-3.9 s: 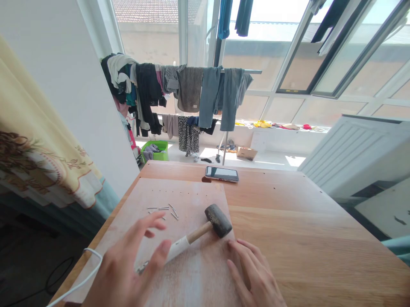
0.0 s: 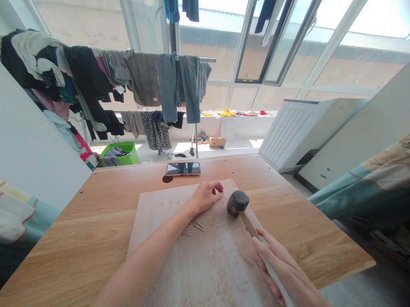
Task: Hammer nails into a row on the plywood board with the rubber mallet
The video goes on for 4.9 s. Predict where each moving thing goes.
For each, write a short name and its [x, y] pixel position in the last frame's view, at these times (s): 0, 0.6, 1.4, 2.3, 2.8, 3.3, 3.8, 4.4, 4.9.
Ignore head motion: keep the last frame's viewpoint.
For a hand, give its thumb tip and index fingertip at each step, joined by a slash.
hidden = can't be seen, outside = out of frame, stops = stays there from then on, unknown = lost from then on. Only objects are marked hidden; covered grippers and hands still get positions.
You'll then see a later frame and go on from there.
rubber mallet: [259, 243] [255, 231] [261, 239] [261, 239] [261, 235] [244, 231] [243, 234] [254, 249] [254, 248]
steel nail: [199, 225] [199, 225] [202, 226] [211, 192] [212, 193] [212, 192] [211, 191] [213, 195] [213, 195]
steel nail: [199, 229] [199, 229] [199, 229] [199, 229] [199, 229] [199, 229] [199, 229] [208, 230] [204, 192]
left hand: [221, 195]/[223, 194] [221, 195]/[222, 189] [198, 221]/[204, 221] [213, 194]/[215, 193] [213, 195]/[213, 195] [212, 195]/[214, 190] [212, 195]/[213, 189] [198, 234]/[204, 240] [203, 193]/[208, 191]
right hand: [250, 237]/[248, 229] [238, 212]/[235, 211] [246, 232]/[244, 223] [245, 231]/[244, 222] [247, 227]/[243, 218] [230, 218]/[226, 208] [228, 225]/[225, 217] [242, 249]/[243, 235] [244, 249]/[246, 236]

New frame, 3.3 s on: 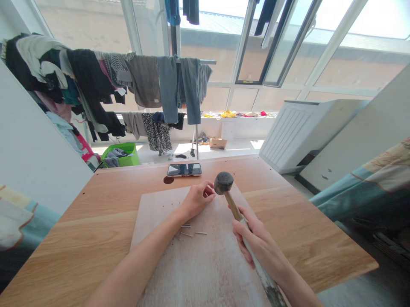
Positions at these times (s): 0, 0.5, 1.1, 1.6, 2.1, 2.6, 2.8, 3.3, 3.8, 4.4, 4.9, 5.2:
rubber mallet: [245, 232] [245, 235] [255, 250] [255, 249] [257, 248] [237, 231] [237, 232] [234, 234] [242, 241] [242, 247] stops
steel nail: [201, 233] [201, 233] [210, 231] [205, 193] [205, 195] stops
steel nail: [186, 225] [186, 225] [186, 225] [186, 225] [186, 225] [186, 225] [186, 225] [186, 225] [186, 225] [196, 212] [192, 196] [194, 196]
left hand: [214, 196]/[216, 191] [213, 196]/[214, 190] [199, 235]/[206, 241] [205, 194]/[209, 192] [204, 197]/[207, 197] [204, 197]/[206, 192] [204, 197]/[207, 193] [202, 198]/[207, 193] [191, 214]/[195, 211] [192, 217]/[199, 216] [196, 194]/[195, 195] [195, 197]/[196, 197]
right hand: [231, 219]/[227, 209] [229, 226]/[226, 218] [244, 250]/[244, 236] [246, 250]/[247, 238] [248, 245]/[245, 235] [223, 217]/[222, 219] [222, 217]/[220, 218] [220, 221]/[218, 220] [232, 241]/[228, 229] [235, 248]/[237, 236] stops

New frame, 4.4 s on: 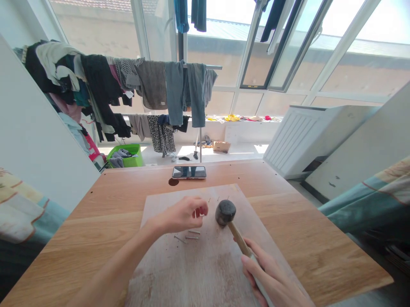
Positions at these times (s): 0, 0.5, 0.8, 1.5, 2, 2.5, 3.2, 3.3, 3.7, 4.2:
rubber mallet: [248, 253] [248, 254] [248, 254] [227, 238] [236, 242] [240, 253] [240, 253] [240, 253] [232, 242] [217, 241]
steel nail: [201, 215] [197, 198] [200, 199] [198, 199] [200, 202] stops
steel nail: [194, 232] [194, 232] [194, 232] [194, 232] [194, 232] [193, 220] [190, 200] stops
left hand: [198, 219]/[204, 219] [201, 197]/[200, 198] [201, 200]/[201, 200] [196, 201]/[201, 196] [197, 209]/[197, 203] [192, 221]/[196, 223] [191, 202]/[192, 201] [191, 203]/[192, 202] [192, 203]/[192, 198] [189, 203]/[191, 197]
right hand: [241, 254]/[242, 241] [240, 254]/[239, 240] [241, 253]/[241, 239] [213, 225]/[210, 222] [224, 236]/[220, 228] [232, 254]/[230, 239] [233, 253]/[230, 239] [234, 253]/[230, 239] [220, 235]/[215, 227] [204, 229]/[200, 222]

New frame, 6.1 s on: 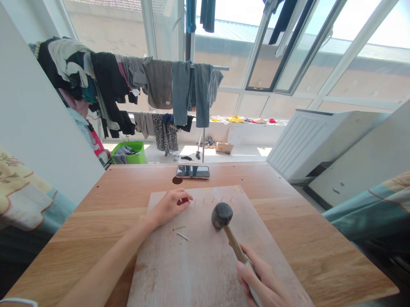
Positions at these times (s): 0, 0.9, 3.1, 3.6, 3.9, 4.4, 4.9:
rubber mallet: hidden [211, 236] hidden hidden hidden [217, 239] [202, 238]
steel nail: [179, 228] [179, 228] [177, 218] [178, 200] stops
left hand: [188, 202]/[193, 203] [188, 203]/[189, 200] [168, 223]/[172, 226] [175, 204]/[177, 211] [179, 202]/[183, 198] [180, 203]/[183, 196] [179, 204]/[181, 201]

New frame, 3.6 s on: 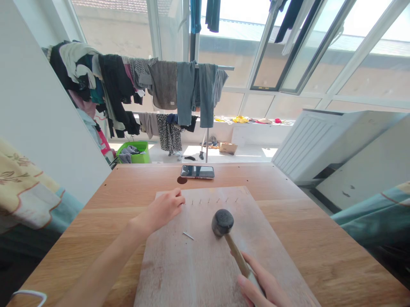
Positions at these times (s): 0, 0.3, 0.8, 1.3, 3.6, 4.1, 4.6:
rubber mallet: hidden hidden [221, 240] [204, 239] [237, 260] [230, 256] [199, 240]
steel nail: [188, 235] [188, 235] [188, 235] [188, 235] [171, 204] [176, 202] [177, 201]
left hand: [181, 204]/[182, 211] [184, 201]/[189, 197] [185, 203]/[188, 196] [185, 204]/[186, 201] [167, 207]/[171, 210] [178, 203]/[182, 203] [176, 204]/[179, 198]

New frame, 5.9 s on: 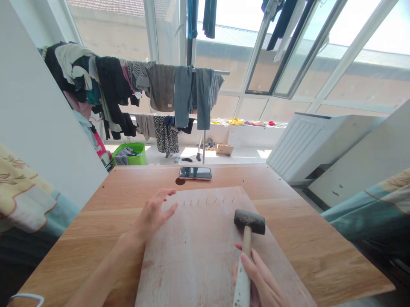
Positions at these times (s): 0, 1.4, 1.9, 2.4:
plywood board: [211, 251] [291, 236] [260, 244] hidden
rubber mallet: [245, 260] [313, 234] stops
left hand: [175, 204]/[176, 193] [274, 271]/[264, 246] [229, 272]/[223, 256] unknown

